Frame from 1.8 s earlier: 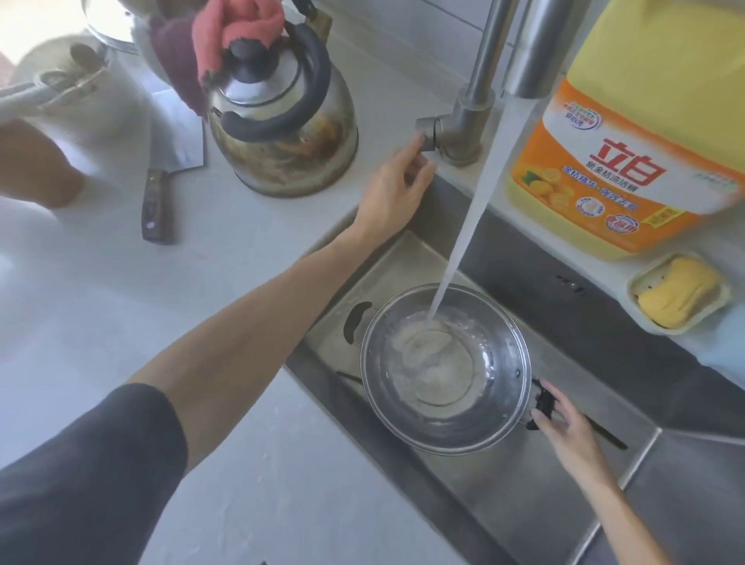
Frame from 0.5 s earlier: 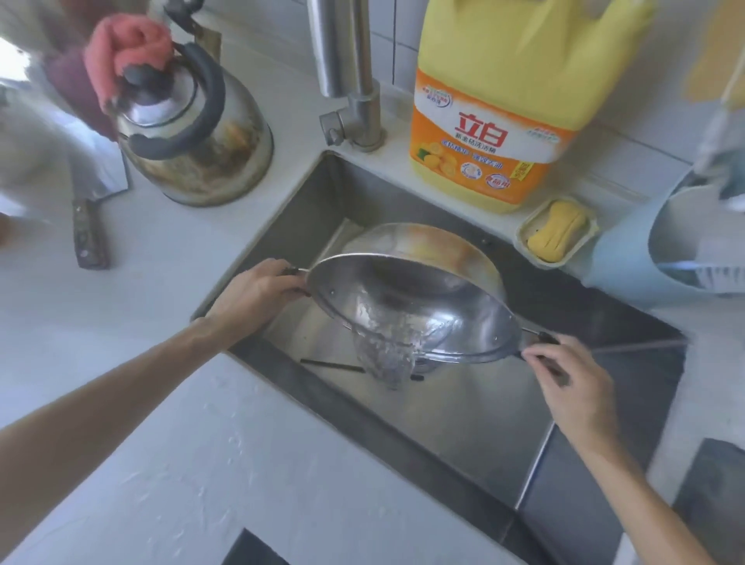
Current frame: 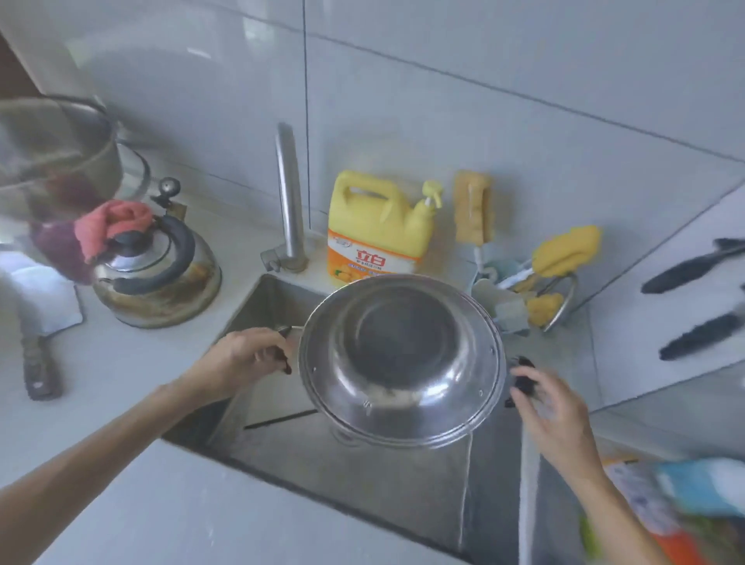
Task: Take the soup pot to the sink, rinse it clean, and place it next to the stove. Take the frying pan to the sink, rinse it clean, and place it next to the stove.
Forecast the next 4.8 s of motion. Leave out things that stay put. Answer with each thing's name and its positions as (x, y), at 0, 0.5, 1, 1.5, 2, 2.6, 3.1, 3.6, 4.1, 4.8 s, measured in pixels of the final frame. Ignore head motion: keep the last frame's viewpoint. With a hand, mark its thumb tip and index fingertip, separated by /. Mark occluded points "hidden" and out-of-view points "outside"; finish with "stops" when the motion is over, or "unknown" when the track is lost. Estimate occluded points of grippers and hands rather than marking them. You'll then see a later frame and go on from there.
stainless steel soup pot: (403, 360) (652, 468) hidden hidden hidden hidden hidden hidden hidden hidden
left hand: (279, 361)/(290, 355) (512, 359)/(524, 345) unknown
right hand: (512, 387)/(508, 375) outside unknown

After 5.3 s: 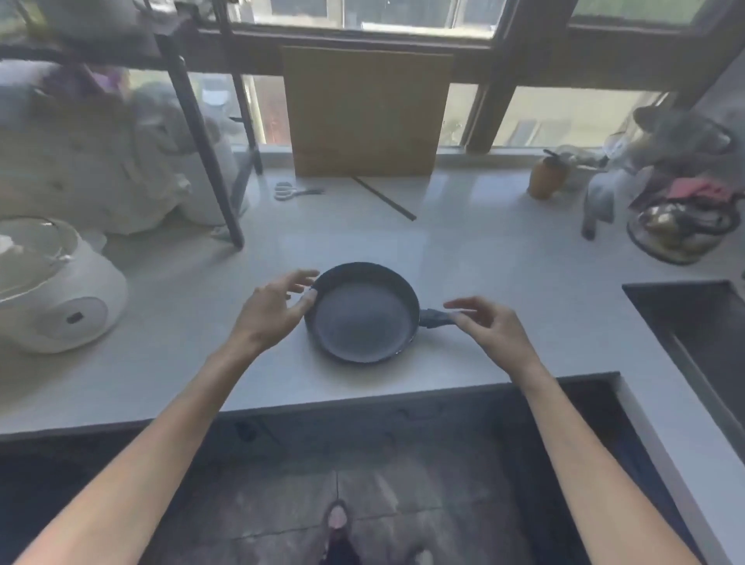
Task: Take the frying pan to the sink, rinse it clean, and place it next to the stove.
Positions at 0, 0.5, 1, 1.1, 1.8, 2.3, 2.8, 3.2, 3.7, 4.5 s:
black frying pan: (362, 312) (360, 312) (425, 294) (477, 290) outside (673, 374) (650, 378) (648, 379) (647, 379) (672, 373)
left hand: (316, 294)/(320, 277) (312, 321)/(319, 307) (366, 284)/(383, 263) (417, 272)/(438, 251) (707, 312)/(726, 307) (642, 331)/(653, 331) (625, 332)/(636, 336) outside outside (666, 329)/(671, 333)
right hand: (452, 318)/(444, 310) (424, 328)/(418, 314) (497, 328)/(497, 314) (551, 334)/(554, 318) outside (713, 427)/(721, 422) (676, 427)/(692, 422) (678, 422)/(693, 421) (679, 424)/(693, 423) (697, 424)/(710, 425)

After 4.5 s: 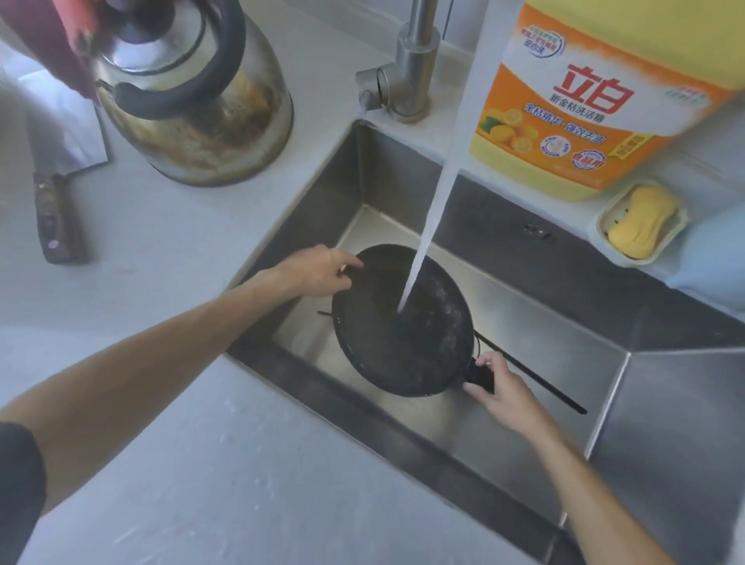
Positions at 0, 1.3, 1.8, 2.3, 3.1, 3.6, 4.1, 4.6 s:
black frying pan: (403, 320) (398, 310) (427, 275) (407, 313) (403, 283) (415, 291) (405, 280) (423, 272)
left hand: (346, 275)/(363, 259) (344, 249)/(365, 239) (330, 288)/(353, 253) (328, 271)/(348, 253) (338, 228)/(371, 206) (330, 302)/(357, 255) (338, 224)/(375, 191) (328, 279)/(337, 256)
right hand: (465, 384)/(478, 368) (467, 387)/(475, 367) (527, 334)/(538, 314) (493, 380)/(505, 358) (455, 376)/(469, 359) (519, 334)/(524, 309) (455, 379)/(469, 366) (526, 343)/(538, 319)

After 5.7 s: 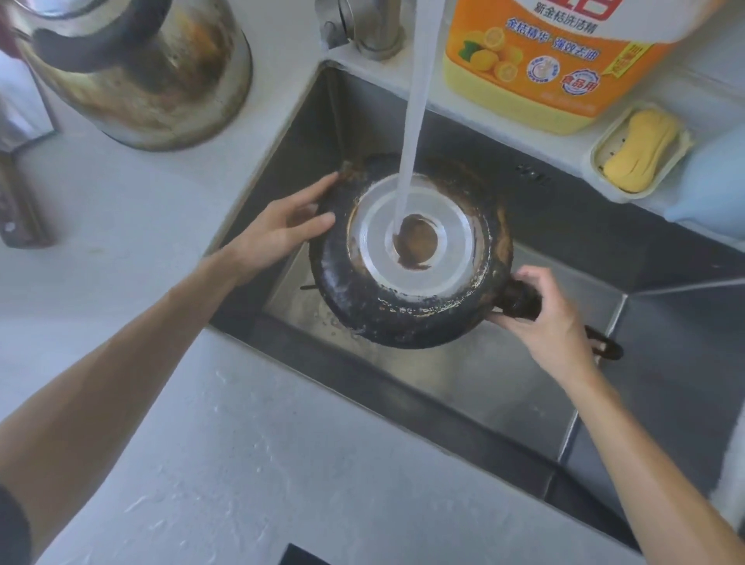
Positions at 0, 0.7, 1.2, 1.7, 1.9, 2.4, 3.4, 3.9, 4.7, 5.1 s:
black frying pan: (411, 250) (427, 280) (389, 255) (419, 290) (426, 289) (377, 248) (390, 262) (404, 273) stops
left hand: (334, 218)/(341, 177) (353, 238)/(365, 232) (309, 209)/(317, 194) (365, 225)/(372, 217) (345, 267)/(358, 241) (319, 165)/(326, 198) (311, 224)/(322, 246) (343, 209)/(345, 223) (344, 63)/(325, 1) (337, 38)/(337, 29)
right hand: (481, 321)/(507, 282) (506, 353)/(525, 306) (465, 330)/(489, 286) (470, 403)/(505, 361) (517, 375)/(526, 323) (456, 322)/(463, 298) (479, 310)/(481, 285) (474, 310)/(473, 328) (462, 323)/(466, 304) (465, 345)/(468, 306)

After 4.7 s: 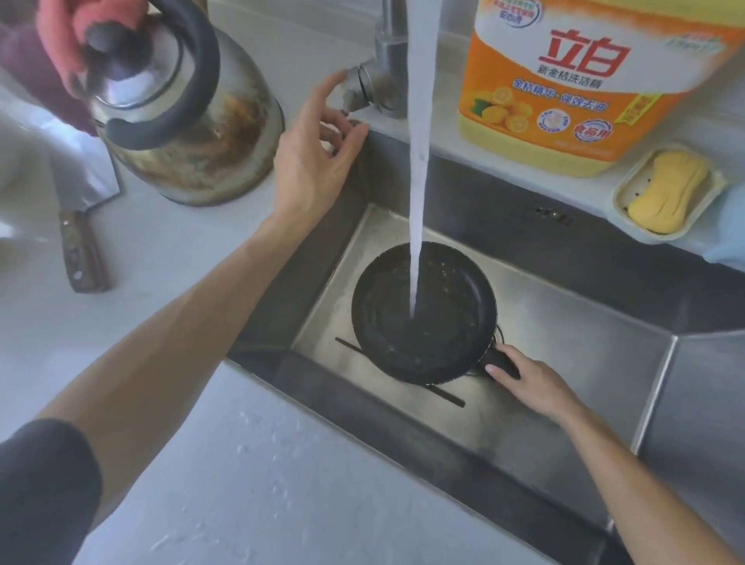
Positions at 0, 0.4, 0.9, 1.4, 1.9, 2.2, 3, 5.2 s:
black frying pan: (424, 312) (424, 313) (424, 312) (430, 315) (502, 321) (522, 276) (584, 290) hidden
left hand: (362, 128)/(345, 78) (357, 105)/(357, 98) (377, 218)/(367, 180) (374, 274)/(392, 262) (388, 336)/(410, 308) (384, 312)/(407, 270) (403, 211)/(436, 193) unknown
right hand: (488, 365)/(494, 345) (493, 389)/(496, 347) (484, 372)/(494, 343) (504, 400)/(499, 363) (651, 404)/(647, 325) (741, 419)/outside outside unknown

